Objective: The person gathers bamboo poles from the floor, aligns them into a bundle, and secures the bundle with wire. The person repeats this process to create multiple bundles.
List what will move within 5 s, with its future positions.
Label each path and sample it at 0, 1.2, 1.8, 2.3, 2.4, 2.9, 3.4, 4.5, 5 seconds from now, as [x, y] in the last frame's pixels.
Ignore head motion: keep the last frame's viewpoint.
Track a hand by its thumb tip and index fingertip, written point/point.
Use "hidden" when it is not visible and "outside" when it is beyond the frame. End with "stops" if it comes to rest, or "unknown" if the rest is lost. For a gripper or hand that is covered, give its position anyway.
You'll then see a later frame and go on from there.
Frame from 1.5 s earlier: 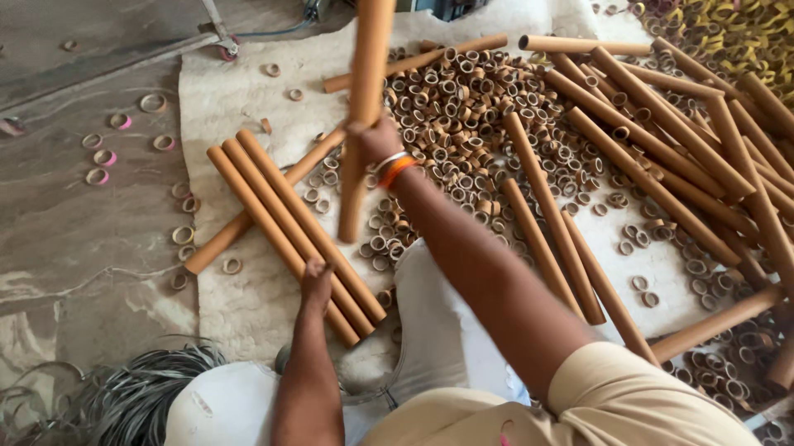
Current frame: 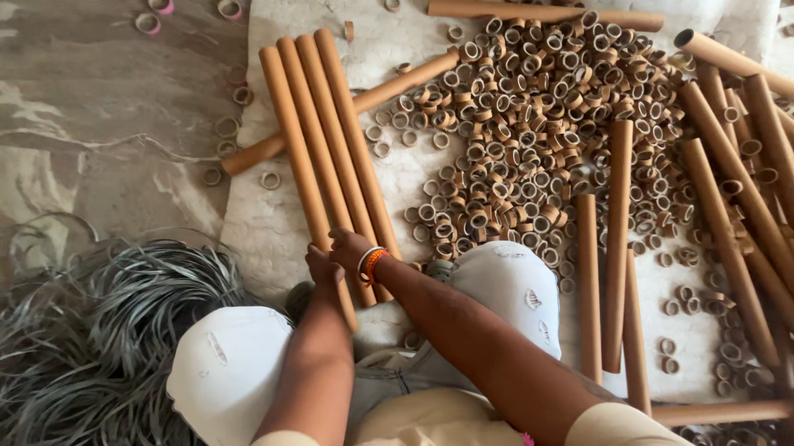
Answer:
brown tube pole: [309, 188] [302, 188] [296, 183] [293, 180] [296, 180] [291, 180] [303, 178] [289, 195] [287, 186]
brown tube pole: [589, 291] [589, 291] [589, 291] [589, 291] [589, 291] [589, 291] [589, 291] [590, 293] [565, 288]
left hand: [345, 252]/[319, 241] [334, 253]/[315, 247] [344, 259]/[328, 252] [359, 290]/[344, 279] [362, 295]/[348, 282] [375, 293]/[357, 269] [376, 275]/[358, 258] [379, 287]/[367, 266] [377, 296]/[366, 275]
right hand: [332, 255]/[333, 234] [380, 259]/[369, 229] [357, 259]/[346, 230] [357, 259]/[342, 229] [356, 266]/[339, 234] [359, 272]/[345, 239] [360, 299]/[340, 265] [589, 334]/[615, 328] [546, 335]/[571, 335]

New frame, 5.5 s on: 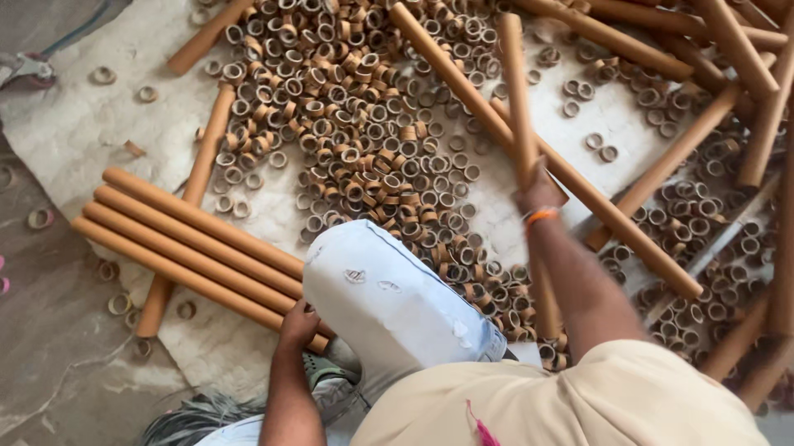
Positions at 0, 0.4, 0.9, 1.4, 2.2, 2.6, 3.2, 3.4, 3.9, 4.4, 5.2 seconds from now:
brown tube pole: [528, 176] [556, 276] [343, 225] [57, 227] [175, 280] [182, 288] [192, 282] [184, 282] [150, 277] [156, 269] [133, 289]
brown tube pole: [465, 90] [465, 90] [465, 90] [465, 90] [465, 90] [465, 90] [465, 90] [465, 90] [465, 90] [406, 132] [251, 130]
left hand: [320, 305]/[315, 295] [325, 300]/[315, 292] [275, 289]/[259, 281] [207, 282]/[176, 277] [227, 298]/[216, 308] [221, 302]/[214, 315] [237, 299]/[220, 312] [234, 300]/[217, 310] [266, 294]/[242, 289] [291, 312]/[286, 303] [255, 290]/[247, 287]
right hand: [517, 199]/[544, 164] [543, 279]/[560, 235] [361, 253]/[355, 218] outside [216, 306]/[221, 286] [233, 322]/[231, 299] [240, 322]/[240, 303] [226, 315]/[227, 297] [271, 180]/[270, 163] [458, 222]/[472, 206] [245, 146]/[248, 126]

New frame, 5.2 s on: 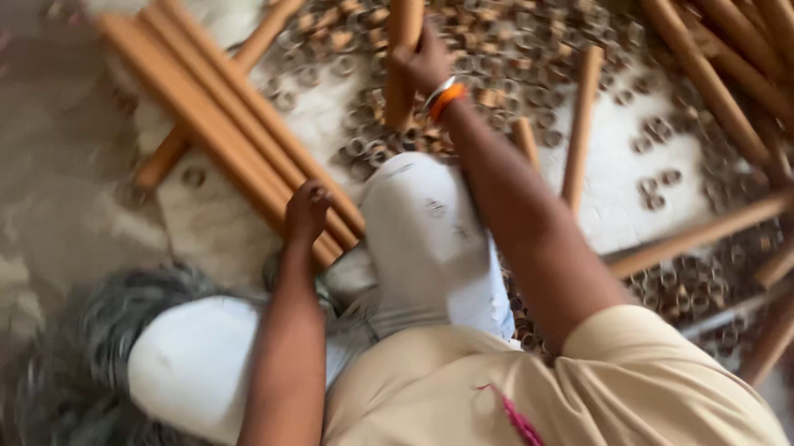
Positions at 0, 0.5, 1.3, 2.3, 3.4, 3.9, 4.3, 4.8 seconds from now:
brown tube pole: [213, 142] [224, 149] [241, 158] [245, 149] [224, 159] [231, 152] [241, 159] [246, 159]
brown tube pole: [404, 31] [265, 93] [260, 142] [252, 144] stops
brown tube pole: [582, 134] [582, 134] [582, 134] [584, 177] [334, 72] [282, 123] [291, 134] [290, 138]
left hand: [327, 194]/[317, 188] [296, 222]/[271, 212] [316, 222]/[280, 210] [327, 234]/[308, 214] [311, 212]/[291, 201] [313, 214]/[277, 206] [313, 215]/[278, 210] [314, 209]/[280, 198]
right hand: [395, 46]/[404, 26] [304, 168]/[309, 160] [314, 218]/[316, 192] [563, 198]/[579, 195] [311, 50]/[314, 36] [309, 182]/[326, 166] [321, 185]/[326, 167] [298, 167]/[305, 148]

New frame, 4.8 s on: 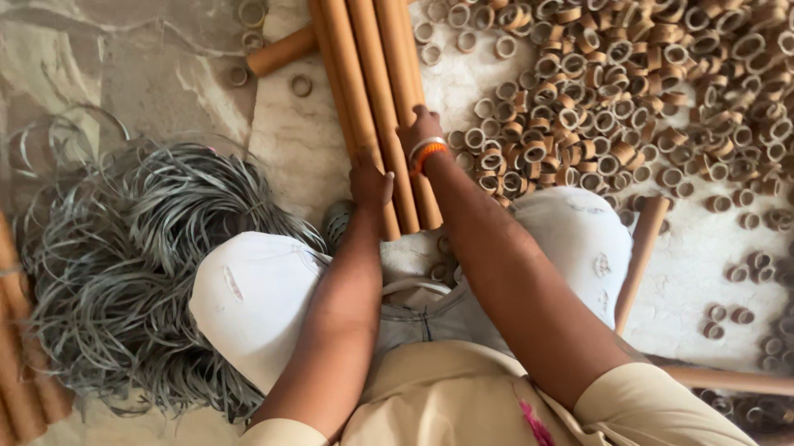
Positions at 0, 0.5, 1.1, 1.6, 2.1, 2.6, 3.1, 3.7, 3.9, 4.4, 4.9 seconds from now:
brown tube pole: [357, 99] [351, 96] [341, 98] stops
brown tube pole: [407, 93] [395, 81] stops
brown tube pole: [638, 266] [638, 266] [601, 312] [588, 244] [493, 136] [380, 113] [366, 85] [364, 94] [362, 96] [357, 101] [351, 105]
left hand: [392, 175]/[364, 147] [393, 197]/[384, 169] [410, 225]/[408, 204] [396, 188]/[397, 168] [435, 193]/[406, 154] [411, 174]/[398, 164] [391, 160]/[380, 161] [389, 165]/[374, 155] [385, 164]/[370, 151] [406, 185]/[385, 161] [403, 199]/[386, 171]
right hand: [399, 128]/[415, 110] [558, 95]/[561, 105] [567, 332]/[580, 331] [550, 248]/[564, 242] [502, 43]/outside [390, 113]/[400, 118] [388, 142]/[394, 122] [380, 150]/[387, 127] [380, 157]/[387, 128] [375, 149]/[383, 119] [487, 65]/[488, 44]

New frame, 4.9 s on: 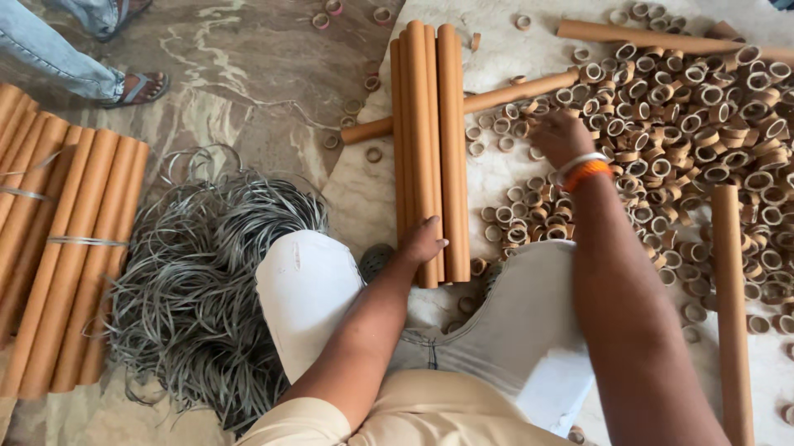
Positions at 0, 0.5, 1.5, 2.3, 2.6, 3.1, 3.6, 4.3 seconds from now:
brown tube pole: [423, 154] [420, 138] [440, 164] [423, 163] [428, 175] [431, 165] [438, 149] [422, 163]
brown tube pole: [732, 316] [732, 316] [680, 278] [629, 146] [531, 114] [459, 143] [459, 142] [452, 153]
left hand: [446, 241]/[436, 216] [436, 240]/[436, 227] [449, 227]/[442, 226] [472, 245]/[458, 215] [489, 257]/[483, 228] [471, 261]/[461, 243] [445, 248]/[429, 218] [444, 248]/[430, 214]
right hand: [532, 136]/[534, 125] [561, 291]/[563, 289] [634, 338]/[657, 342] [601, 147]/[612, 137] [518, 105]/[524, 101] [451, 201]/[470, 193] [459, 212]/[469, 199] [505, 128]/[517, 114]

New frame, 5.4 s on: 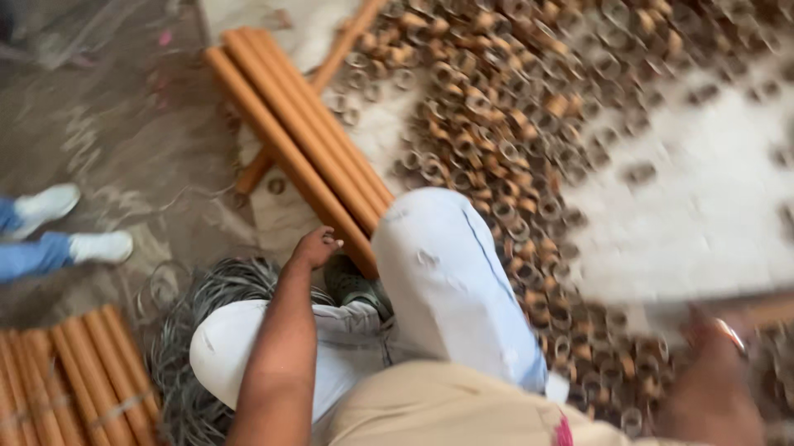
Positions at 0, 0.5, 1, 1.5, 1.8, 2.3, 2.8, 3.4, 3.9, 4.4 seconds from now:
brown tube pole: [293, 161] [293, 161] [293, 161] [293, 161] [293, 161] [301, 143] [316, 138] [274, 162] [219, 194] [219, 194]
brown tube pole: [757, 310] [665, 272] [528, 215] [299, 121] [236, 158] [302, 125] [311, 130] [312, 133] [310, 122] [295, 113]
left hand: [342, 244]/[334, 234] [285, 222]/[270, 210] [346, 174]/[339, 162] [290, 140]/[347, 110] [259, 164]/[247, 141] [349, 176]/[330, 170] [344, 177]/[346, 177] [284, 148]/[271, 141] [261, 290]/[259, 294] [305, 311]/[308, 312]

